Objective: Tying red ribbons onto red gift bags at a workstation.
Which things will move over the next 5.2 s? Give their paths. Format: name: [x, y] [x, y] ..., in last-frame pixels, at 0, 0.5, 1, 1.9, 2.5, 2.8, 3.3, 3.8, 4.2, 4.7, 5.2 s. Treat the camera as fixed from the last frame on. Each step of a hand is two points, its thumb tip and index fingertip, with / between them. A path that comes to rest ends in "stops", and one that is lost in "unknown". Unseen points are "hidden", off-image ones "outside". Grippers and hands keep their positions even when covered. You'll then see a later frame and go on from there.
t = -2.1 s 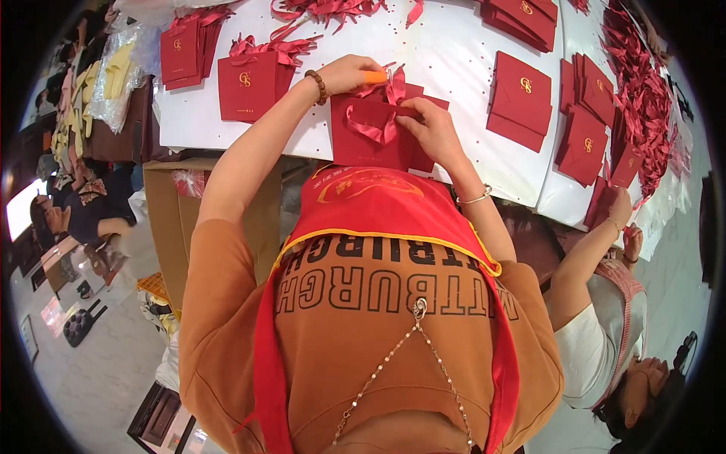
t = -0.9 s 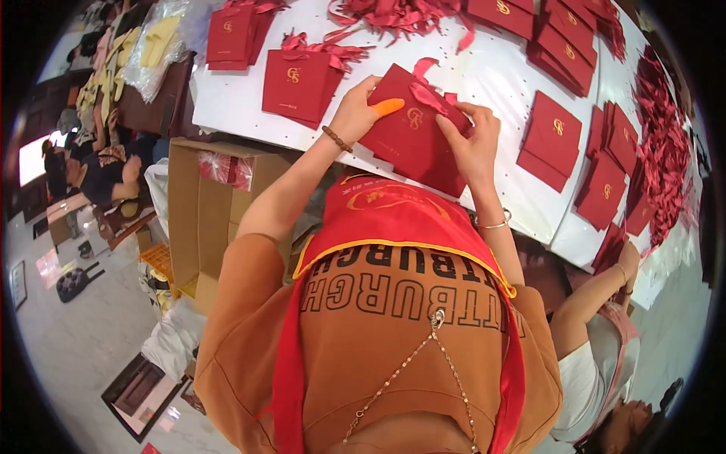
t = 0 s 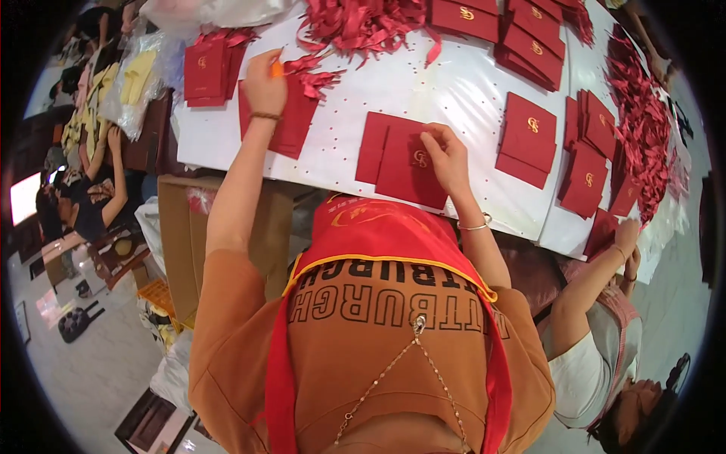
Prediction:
red gift bag with gold logo: [413, 166] [413, 167] [414, 168] [415, 165] [411, 172] [408, 171] [406, 174] [401, 172] [397, 174] [404, 159] [403, 141]
red satin ribbon: [433, 50] [422, 37] [375, 93] [339, 165] [347, 181] [352, 189] [361, 175] [370, 162] [373, 165] [403, 130] [393, 126]
left hand: [285, 64]/[285, 52] [425, 68]/[426, 62] [339, 159]/[345, 152] [372, 101]/[373, 100] [391, 142]/[393, 138] [391, 136]/[393, 132] [397, 136]/[399, 133] [393, 123]/[388, 122] [396, 140]/[392, 139] [392, 135]/[376, 113] [371, 167]/[358, 135]
right hand: [425, 136]/[425, 128] [429, 152]/[428, 144] [409, 134]/[408, 127] [424, 143]/[430, 130] [407, 146]/[409, 133] [405, 144]/[403, 130] [405, 146]/[402, 132] [401, 150]/[409, 141] [398, 153]/[406, 145] [411, 130]/[414, 120] [412, 113]/[416, 100]

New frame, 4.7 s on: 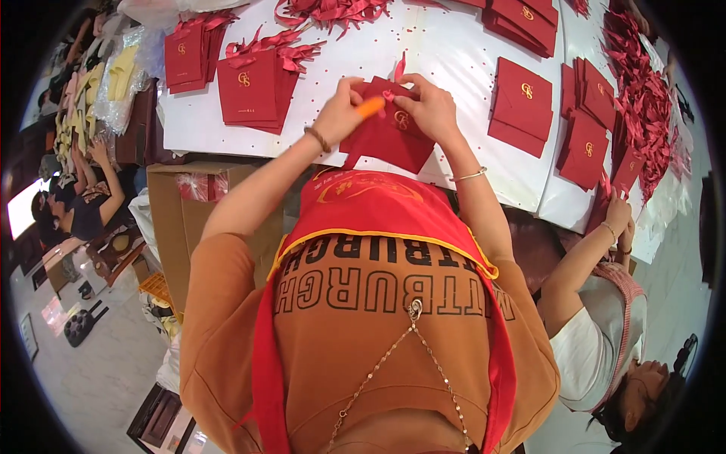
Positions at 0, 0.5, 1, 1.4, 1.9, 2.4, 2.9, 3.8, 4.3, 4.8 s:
red gift bag with gold logo: [391, 128] [389, 110] [392, 115] [382, 125] [371, 139] [376, 136] [378, 137] [378, 135] [377, 141] [372, 138]
red satin ribbon: [388, 98] [378, 93] [347, 114] [299, 97] [367, 87] [381, 76] [372, 87] [373, 83] [347, 119] [369, 82]
left hand: [377, 104]/[360, 83] [358, 138]/[343, 106] [304, 155]/[311, 123] [234, 120]/[246, 96] [354, 100]/[357, 97] [378, 98]/[380, 89] [393, 110]/[390, 107] [392, 109]/[390, 106] [398, 113]/[396, 111] [390, 117]/[389, 104]
right hand: [397, 97]/[400, 88] [396, 80]/[402, 68] [396, 84]/[402, 71] [382, 94]/[384, 83] [385, 111]/[391, 98] [403, 117]/[408, 107] [402, 117]/[408, 108] [404, 114]/[408, 103] [405, 117]/[406, 108] [403, 118]/[400, 106]

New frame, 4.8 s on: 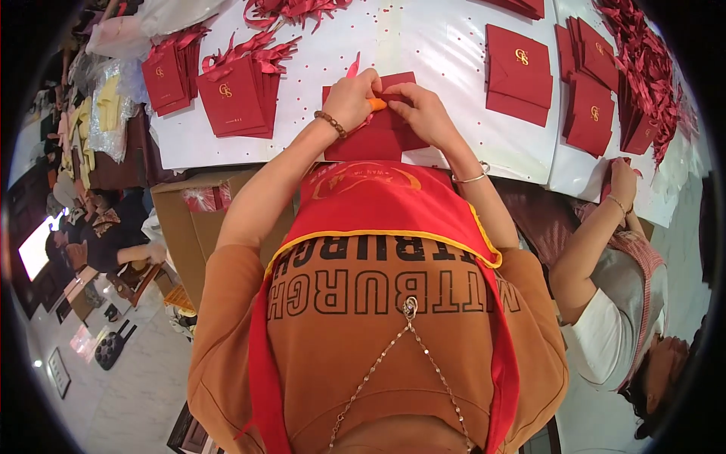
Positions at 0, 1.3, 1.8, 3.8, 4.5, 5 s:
red gift bag with gold logo: [365, 128] [360, 129] [357, 133] [375, 113] [379, 114] [377, 119]
red satin ribbon: [353, 70] [350, 147] [358, 138] [381, 45] stops
red satin ribbon: hidden hidden hidden [331, 50] [286, 119] [330, 128]
left hand: [380, 103]/[377, 90] [378, 100]/[369, 106] [375, 65]/[372, 72] [326, 85]/[341, 71] [244, 75]/[247, 71] [350, 78]/[359, 74]
right hand: [394, 102]/[389, 91] [377, 111]/[390, 101] [383, 116]/[391, 107] [379, 88]/[381, 83] [386, 89]/[384, 79] [378, 91]/[379, 75]

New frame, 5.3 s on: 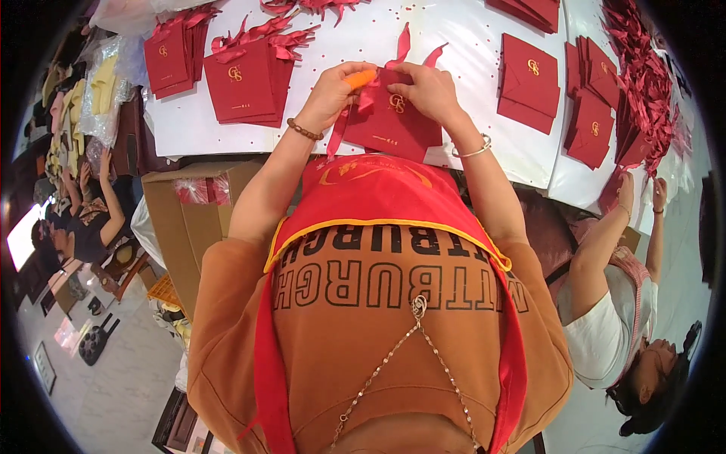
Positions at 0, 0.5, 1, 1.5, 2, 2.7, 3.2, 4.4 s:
red satin ribbon: [403, 45] [403, 48] [400, 48] [401, 48] [401, 48] [394, 50] [392, 59] [441, 60]
red satin ribbon: [343, 120] [323, 96] [318, 93] [319, 93] [325, 91] [332, 96] [333, 109] [344, 95]
left hand: [369, 75]/[376, 69] [284, 37]/[295, 27] [371, 88]/[373, 85] [371, 86]/[376, 83] [376, 83]/[380, 79] [382, 90]/[384, 84] [374, 85]/[363, 89] [315, 115]/[322, 83]
right hand: [391, 87]/[395, 71] [391, 91]/[394, 76] [390, 89]/[393, 74] [389, 90]/[391, 72] [394, 90]/[391, 74] [390, 94]/[388, 81] [388, 104]/[391, 94] [410, 82]/[413, 71]

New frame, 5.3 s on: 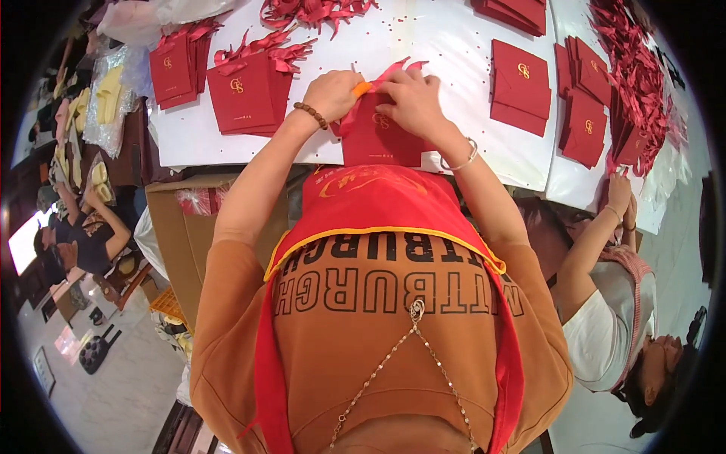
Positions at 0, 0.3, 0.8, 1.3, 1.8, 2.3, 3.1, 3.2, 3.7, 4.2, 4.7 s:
red gift bag with gold logo: [381, 129] [378, 128] [377, 128] [376, 130] [377, 132] [377, 133] [366, 131] [367, 132] [366, 130] [362, 127] [358, 105]
red satin ribbon: [351, 115] [352, 110] [342, 133] [333, 110] [336, 105] [334, 108] [348, 137] [347, 139] [358, 132] [369, 60] [372, 67]
left hand: [364, 85]/[358, 89] [372, 75]/[369, 73] [389, 95]/[393, 96] [388, 102]/[390, 98] [390, 99]/[394, 89] [388, 104]/[395, 91] [386, 96]/[376, 97] [384, 103]/[377, 105] [378, 73]/[376, 79] [353, 29]/[358, 29] [340, 74]/[330, 56]
right hand: [382, 108]/[380, 93] [401, 110]/[405, 94] [404, 104]/[405, 93] [400, 104]/[402, 92] [404, 106]/[404, 94] [403, 108]/[404, 99] [398, 115]/[397, 106] [396, 115]/[395, 107] [395, 115]/[396, 106] [395, 125]/[392, 106] [399, 86]/[408, 70]

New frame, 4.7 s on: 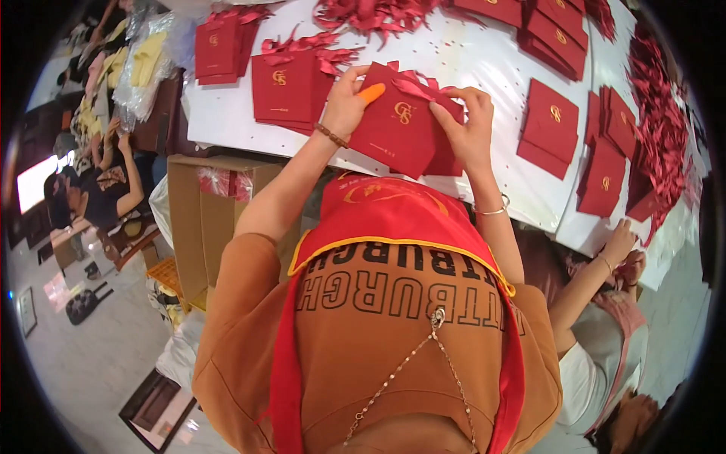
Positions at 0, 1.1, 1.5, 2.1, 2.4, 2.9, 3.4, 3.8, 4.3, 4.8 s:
red gift bag with gold logo: [395, 120] [281, 83] stops
red gift bag with gold logo: [442, 155] [422, 134] [435, 125] [435, 125] [435, 125] [435, 125] [422, 140] [425, 150] stops
red satin ribbon: [415, 87] [281, 52] stops
red satin ribbon: hidden hidden [401, 64] [405, 63] [404, 105] [338, 124] [332, 162] [324, 136] [326, 132] [327, 129]
red satin ribbon: hidden hidden hidden [446, 1] [473, 31] stops
left hand: [383, 88]/[376, 68] [372, 35]/[366, 31] [404, 126]/[400, 121] [388, 98]/[377, 93] [355, 132]/[347, 126] [401, 114]/[406, 102] [366, 110]/[367, 106] [403, 122]/[401, 120] [409, 119]/[404, 121] [409, 114]/[403, 113]
right hand: [437, 110]/[448, 96] [437, 116]/[436, 110] [411, 103]/[403, 110] outside [490, 56]/[470, 55] [422, 84]/[401, 72] [421, 133]/[426, 112] [423, 130]/[427, 118] [425, 130]/[423, 120] [420, 127]/[418, 114]

